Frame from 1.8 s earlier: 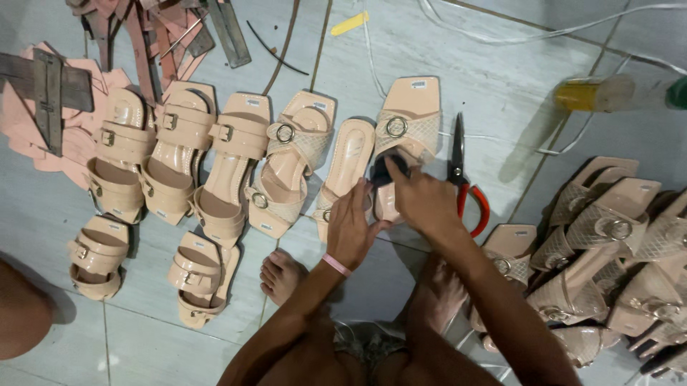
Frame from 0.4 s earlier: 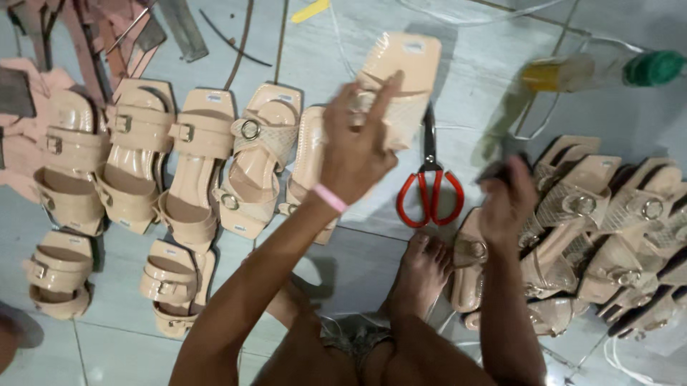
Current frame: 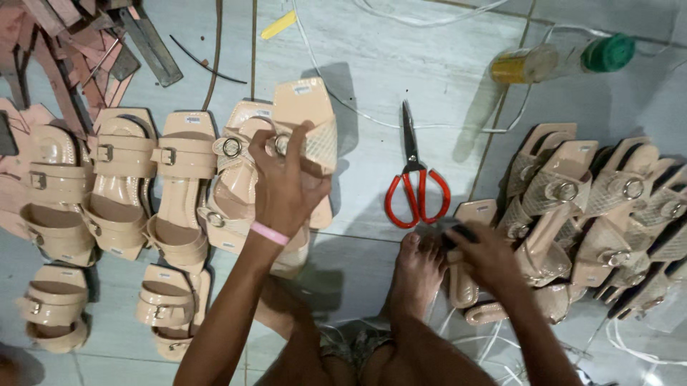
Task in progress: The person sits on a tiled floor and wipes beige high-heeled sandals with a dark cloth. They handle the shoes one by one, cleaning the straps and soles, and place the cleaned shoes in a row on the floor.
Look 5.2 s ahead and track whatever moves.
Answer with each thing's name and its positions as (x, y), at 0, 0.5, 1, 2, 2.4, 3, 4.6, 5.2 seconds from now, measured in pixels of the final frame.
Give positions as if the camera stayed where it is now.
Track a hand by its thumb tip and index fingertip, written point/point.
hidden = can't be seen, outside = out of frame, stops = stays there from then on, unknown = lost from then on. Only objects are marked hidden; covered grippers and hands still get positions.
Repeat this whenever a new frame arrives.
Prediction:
dark cloth: (459, 235) (465, 215) (468, 153) (352, 218) (345, 196) (351, 219) (365, 242) (371, 225)
beige cross-strap sandal with ring buckle: (301, 145) (305, 197) (274, 204) stops
beige cross-strap sandal with ring buckle: (468, 252) (472, 252) (434, 217) (341, 180) (335, 176) (334, 171) (338, 161) (345, 162)
left hand: (326, 182)/(304, 125) (335, 253)/(316, 180) (302, 229)/(289, 190) (345, 260)/(319, 218) (345, 256)/(313, 216) (345, 245)/(314, 212) (340, 245)/(316, 208) (347, 245)/(316, 206)
right hand: (467, 251)/(453, 228) (463, 236)/(461, 215) (456, 186)/(464, 156) (366, 238)/(354, 214) (358, 217)/(351, 192) (359, 230)/(351, 204) (387, 257)/(359, 233) (385, 241)/(367, 213)

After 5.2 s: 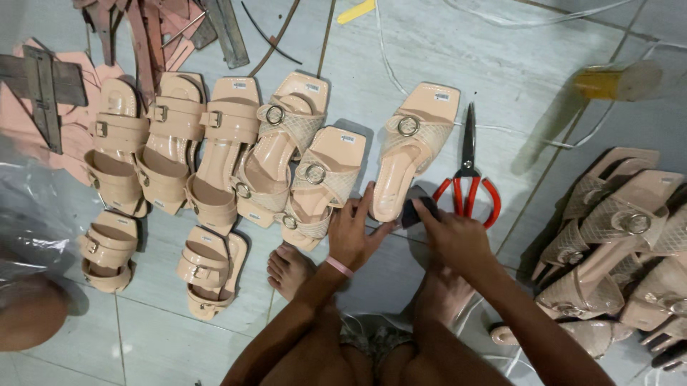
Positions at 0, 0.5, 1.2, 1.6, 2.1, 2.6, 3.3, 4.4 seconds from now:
dark cloth: (419, 211) hidden hidden hidden outside (460, 179) (420, 146) (421, 148)
beige cross-strap sandal with ring buckle: (411, 142) (417, 147) (415, 162) (408, 176) (405, 172) (402, 169) (398, 170) (403, 177)
plastic bottle with green cap: (633, 83) (633, 83) (641, 97) (634, 107) (623, 123) (632, 112) stops
left hand: (392, 226)/(370, 183) (395, 218)/(373, 182) (390, 224)/(369, 196) (383, 236)/(366, 206) (413, 224)/(406, 183) (400, 200)/(411, 172) (397, 202)/(411, 173) (405, 219)/(395, 172)

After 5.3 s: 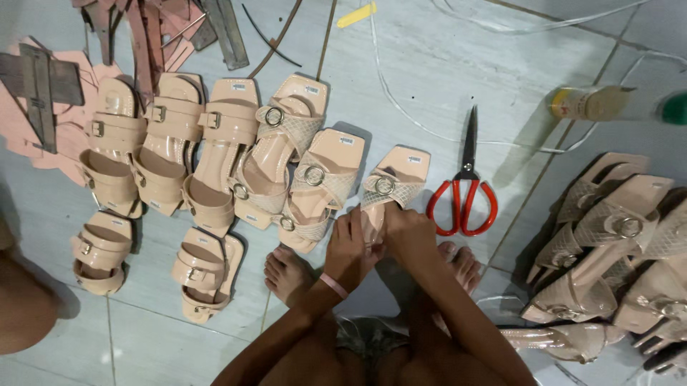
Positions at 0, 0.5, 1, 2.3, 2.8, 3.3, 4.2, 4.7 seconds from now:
dark cloth: (389, 175) (389, 207) (564, 300) hidden (510, 304) (412, 288) (414, 245) (417, 257)
beige cross-strap sandal with ring buckle: (389, 191) (394, 191) (388, 167) (414, 157) (404, 94) stops
beige cross-strap sandal with ring buckle: (612, 231) (612, 231) (612, 231) hidden (447, 228) (408, 187) (410, 182) (419, 186)
beige cross-strap sandal with ring buckle: (572, 298) (572, 298) (572, 298) hidden (483, 296) (415, 285) (409, 297) (409, 297)
left hand: (380, 246)/(357, 207) (386, 243)/(361, 200) (391, 222)/(355, 191) (395, 227)/(376, 196) (398, 244)/(387, 203) (381, 192)/(386, 188) (374, 183)/(410, 188) (378, 186)/(421, 191)
right hand: (387, 232)/(392, 213) (385, 240)/(384, 206) (563, 309)/(580, 300) (457, 268)/(467, 255) (442, 267)/(455, 251) (416, 301)/(409, 284) (429, 272)/(414, 235) (440, 275)/(422, 251)

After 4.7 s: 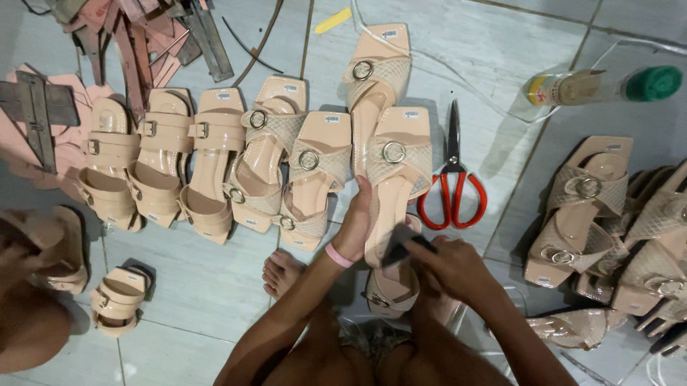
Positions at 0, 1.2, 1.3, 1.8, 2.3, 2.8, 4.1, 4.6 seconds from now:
dark cloth: (406, 247) (504, 242) (598, 195) (629, 203) (658, 211) (660, 83) hidden (658, 124)
beige cross-strap sandal with ring buckle: (396, 172) (397, 172) (399, 176) (406, 185) (401, 200) (401, 203) (397, 182) (394, 178)
left hand: (359, 176)/(403, 179) (356, 177)/(404, 185) (358, 179)/(405, 191) (368, 189)/(406, 200) (367, 202)/(395, 203) (369, 204)/(392, 202) (347, 193)/(409, 206) (345, 190)/(405, 202)
right hand: (431, 264)/(410, 240) (489, 238)/(496, 228) (578, 202)/(606, 194) (643, 210)/(666, 200) (669, 205)/(678, 192) (612, 97)/(654, 78) unknown

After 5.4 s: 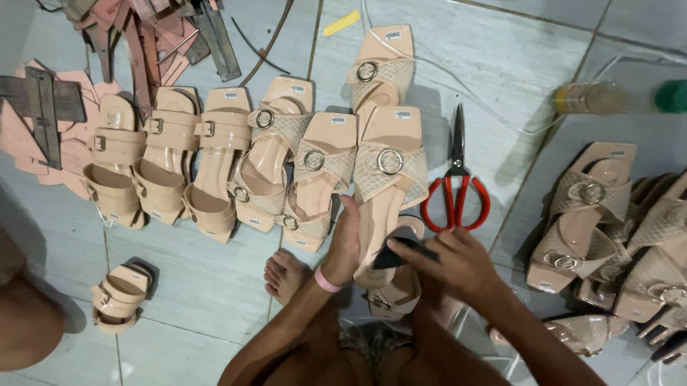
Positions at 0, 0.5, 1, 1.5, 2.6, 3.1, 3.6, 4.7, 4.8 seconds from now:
dark cloth: (399, 253) (395, 246) (389, 233) (417, 235) (387, 239) (385, 203) (386, 224) (425, 208) (467, 198)
beige cross-strap sandal with ring buckle: (386, 180) (382, 175) (382, 174) (374, 171) (358, 166) (365, 166) (358, 169) (360, 168) (368, 167)
left hand: (343, 194)/(398, 186) (341, 191)/(369, 181) (340, 189)/(367, 193) (331, 188)/(358, 173) (318, 193)/(359, 177) (324, 193)/(363, 185) (317, 192)/(354, 182) (318, 196)/(372, 185) (324, 193)/(380, 187)
right hand: (424, 251)/(395, 237) (422, 261)/(388, 235) (411, 253)/(385, 216) (422, 237)/(417, 216) (407, 250)/(386, 224) (392, 236)/(383, 204) (408, 257)/(382, 224) (440, 236)/(437, 200) (458, 227)/(471, 189)

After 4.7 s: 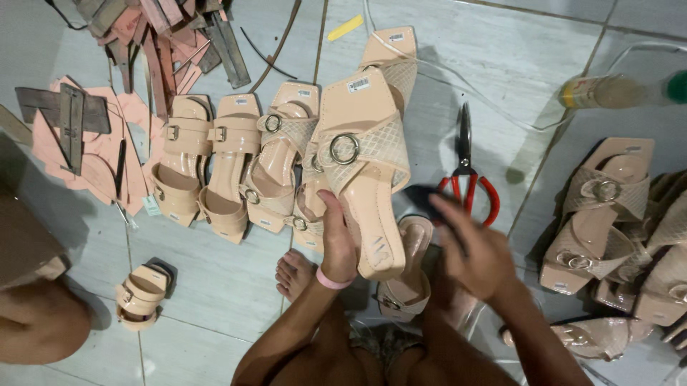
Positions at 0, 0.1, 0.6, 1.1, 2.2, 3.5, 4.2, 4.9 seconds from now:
dark cloth: (429, 206) (472, 196) (492, 199) (443, 225) (460, 240) outside outside outside
beige cross-strap sandal with ring buckle: (364, 166) (371, 165) (409, 191) (404, 185) (404, 185) (404, 185) (406, 195) (424, 222)
plastic bottle with green cap: (626, 91) (626, 91) (626, 91) (626, 91) (626, 91) (678, 80) (666, 102) (658, 117)
left hand: (322, 194)/(376, 184) (327, 191)/(383, 185) (388, 201)/(388, 193) (431, 245)/(437, 240) (432, 256)/(446, 248) (373, 225)/(365, 210) (394, 241)/(391, 205) (404, 255)/(404, 203)
right hand: (445, 234)/(442, 198) (463, 225)/(475, 187) (491, 229)/(521, 187) (457, 249)/(459, 229) (472, 258)/(459, 234) (446, 257)/(458, 247) (452, 257)/(463, 249) (454, 260)/(467, 248)

